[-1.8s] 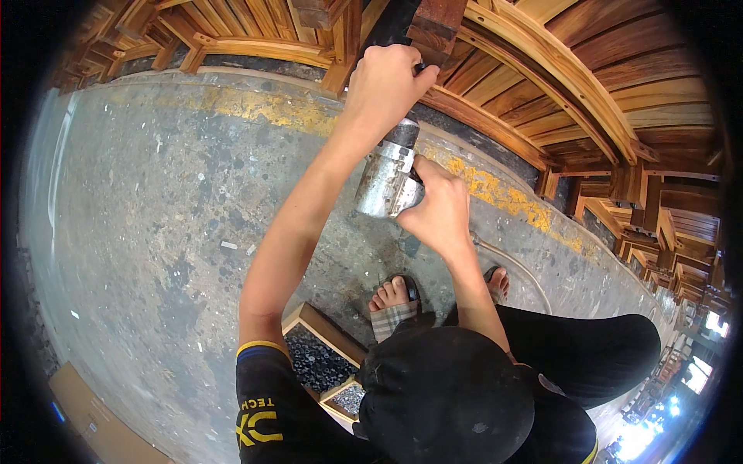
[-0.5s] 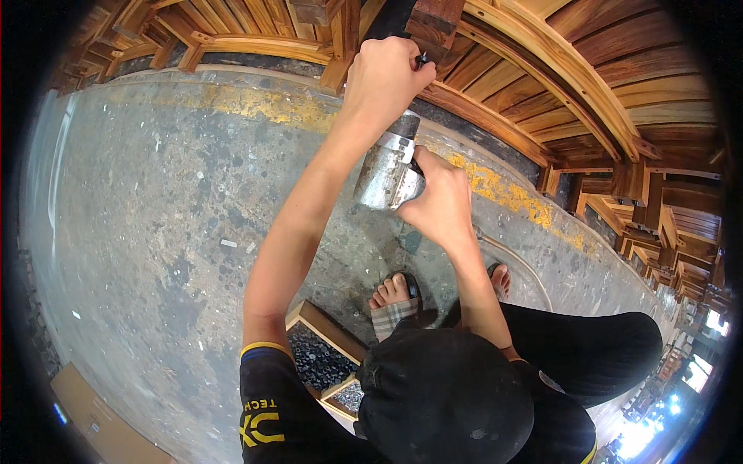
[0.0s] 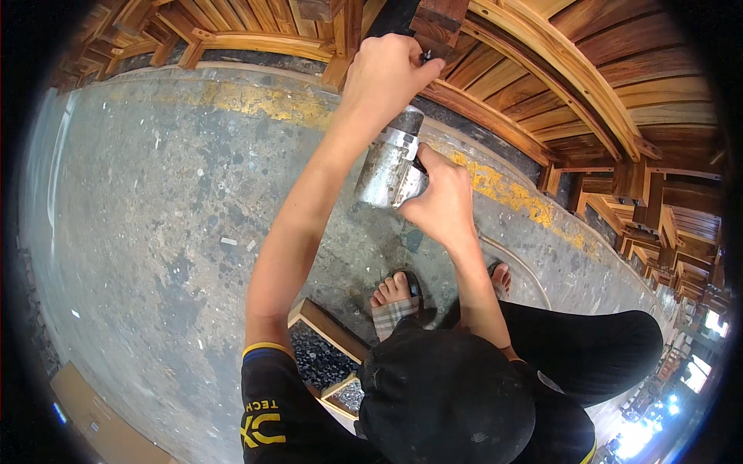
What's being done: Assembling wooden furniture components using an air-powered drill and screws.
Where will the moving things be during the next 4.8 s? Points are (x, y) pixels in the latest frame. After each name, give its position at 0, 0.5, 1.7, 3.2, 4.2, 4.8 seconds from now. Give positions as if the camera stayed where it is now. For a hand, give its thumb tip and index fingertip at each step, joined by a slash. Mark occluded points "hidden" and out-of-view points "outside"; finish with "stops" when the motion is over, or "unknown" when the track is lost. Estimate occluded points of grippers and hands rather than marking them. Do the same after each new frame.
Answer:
silver air-powered drill: (390, 166) (401, 147) (397, 152) (403, 140) (408, 134) (405, 134)
left hand: (436, 63)/(411, 62) (366, 148)/(367, 132) (360, 161)/(368, 138) (368, 147)/(372, 132) (370, 144)/(378, 131) (373, 141)/(375, 130)
right hand: (412, 191)/(411, 157) (404, 189)/(409, 156) (402, 193)/(402, 155) (398, 181)/(403, 146) (399, 178)/(404, 143) (400, 178)/(404, 139)

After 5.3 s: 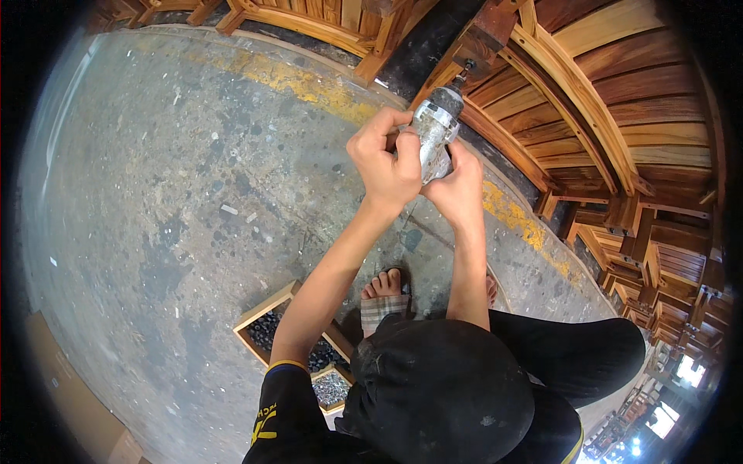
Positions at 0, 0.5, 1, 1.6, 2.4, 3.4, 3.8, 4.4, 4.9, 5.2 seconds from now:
silver air-powered drill: (433, 130) (396, 192) (344, 229) (344, 246) (342, 256) stops
wooden hardware box: (293, 345) (293, 345) (293, 345) (293, 345) (293, 345) (265, 237) stops
left hand: (405, 129)/(408, 120) (339, 208)/(350, 195) (289, 365)/(283, 344) (331, 381)/(320, 380) (341, 376)/(337, 379) (275, 281)/(272, 287) (251, 283)/(260, 298) (246, 278)/(254, 271) (244, 282)/(253, 273) (239, 285)/(251, 275)
right hand: (415, 170)/(426, 136) (410, 212)/(411, 189) (366, 246)/(357, 221) (358, 249)/(356, 231) (292, 295)/(291, 280) (295, 155)/(304, 150) (287, 165)/(289, 155) (262, 222)/(269, 212) (252, 219)/(271, 215) (253, 223)/(273, 217)

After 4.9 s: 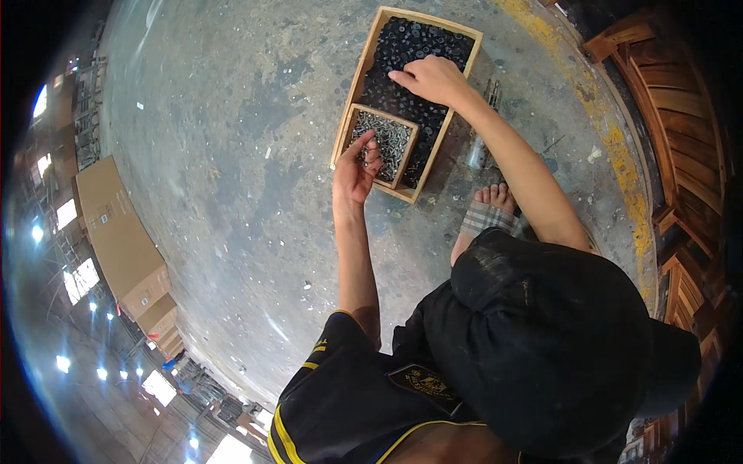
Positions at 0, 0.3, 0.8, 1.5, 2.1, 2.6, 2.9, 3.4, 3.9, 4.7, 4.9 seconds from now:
handful of black plastic feet and screws: (363, 158) (361, 156) (384, 143) (405, 96) (419, 92) (400, 105) (397, 111) (402, 112) (415, 98) (407, 108) (394, 117)
left hand: (361, 136)/(374, 131) (354, 137)/(370, 132) (369, 127)/(385, 121) (390, 75)/(406, 69) (402, 67)/(422, 66) (397, 88)/(413, 77) (395, 88)/(408, 87) (399, 89)/(410, 90) (402, 80)/(416, 75) (400, 92)/(409, 86) (387, 104)/(399, 97)
right hand: (395, 77)/(415, 82) (395, 81)/(416, 85) (391, 57)/(410, 78) (386, 47)/(392, 81) (389, 52)/(403, 83) (427, 76)/(430, 71) (426, 93)/(435, 93) (398, 49)/(414, 71) (393, 35)/(400, 65) (409, 43)/(411, 60) (413, 62)/(420, 64)

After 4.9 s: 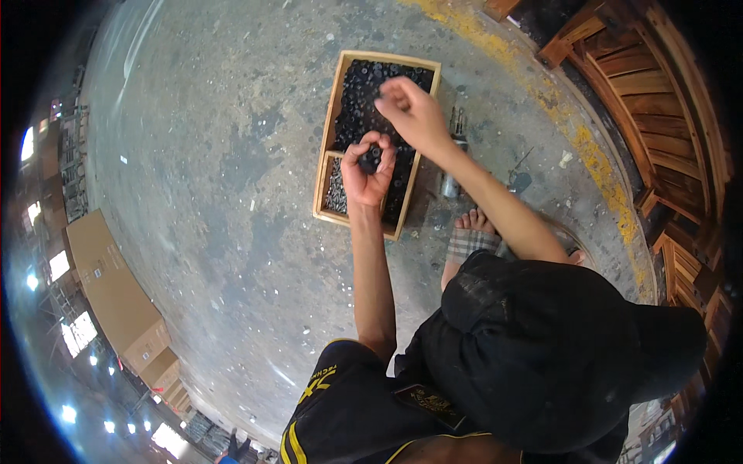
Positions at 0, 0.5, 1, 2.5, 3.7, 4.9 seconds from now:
silver air-powered drill: (452, 177) (452, 177) (452, 177) hidden (634, 318) (620, 262)
wooden hardware box: (376, 139) (382, 129) (313, 108) hidden (416, 93) (416, 93)
handful of black plastic feet and screws: (370, 158) (372, 195) (363, 198) (560, 91) (606, 168) (582, 176)
left hand: (362, 146)/(372, 138) (366, 174)/(382, 168) (357, 172)/(371, 158) (581, 75)/(596, 82) (626, 172)/(630, 180) (603, 157)/(608, 175)
right hand: (381, 102)/(389, 102) (403, 158)/(418, 177) (333, 120)/(342, 130) (472, 150)/(476, 140) (620, 313)/(618, 301) (606, 265)/(601, 252)

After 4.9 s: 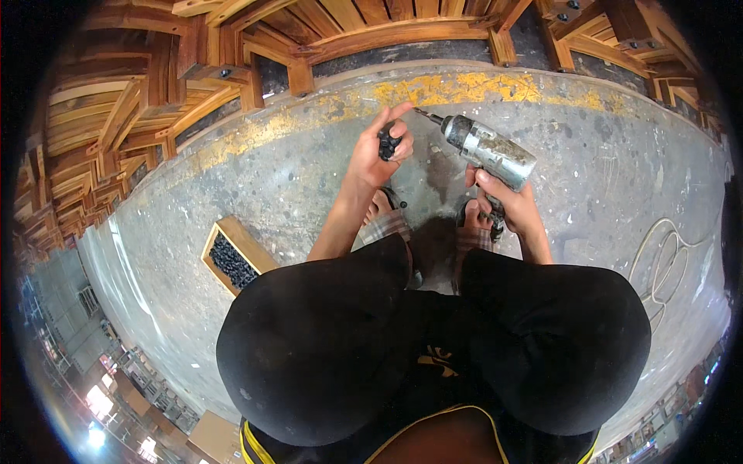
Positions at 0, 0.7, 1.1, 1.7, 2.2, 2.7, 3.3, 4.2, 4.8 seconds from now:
silver air-powered drill: (492, 153) (530, 159) (521, 158) (508, 156) (507, 157) (495, 160) (490, 162) stops
handful of black plastic feet and screws: (388, 142) (401, 118) (403, 121) (397, 132) (403, 131) (407, 137) (406, 136) (408, 140) (402, 141)
left hand: (382, 107)/(409, 105) (406, 92)/(439, 91) (404, 87)/(436, 84) (409, 102)/(445, 112) (408, 97)/(443, 96) (421, 99)/(452, 108) (414, 110)/(441, 120) (412, 114)/(440, 119) (402, 120)/(435, 113)
right hand: (479, 175)/(473, 166) (512, 181)/(496, 155) (504, 181)/(490, 163) (492, 184)/(483, 166) (490, 185)/(481, 175) (483, 186)/(478, 175) (477, 188)/(477, 161) (477, 190)/(477, 162) (481, 190)/(481, 172)

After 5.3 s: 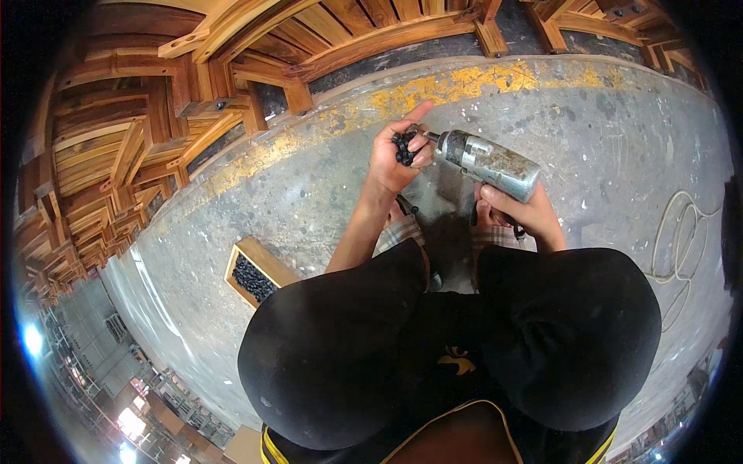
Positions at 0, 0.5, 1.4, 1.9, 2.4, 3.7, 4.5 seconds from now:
silver air-powered drill: (495, 164) (491, 165) (486, 165) (488, 162) (493, 161) (522, 156) (517, 158)
left hand: (403, 120)/(430, 104) (405, 118)/(434, 107) (414, 115)/(441, 111) (410, 114)/(438, 114) (404, 110)/(419, 128) (409, 126)/(434, 132) (388, 114)/(414, 117)
right hand: (484, 191)/(482, 175) (483, 192)/(481, 176) (478, 193)/(476, 170) (478, 192)/(476, 167) (483, 187)/(482, 165) (526, 183)/(500, 175) (519, 187)/(495, 176)

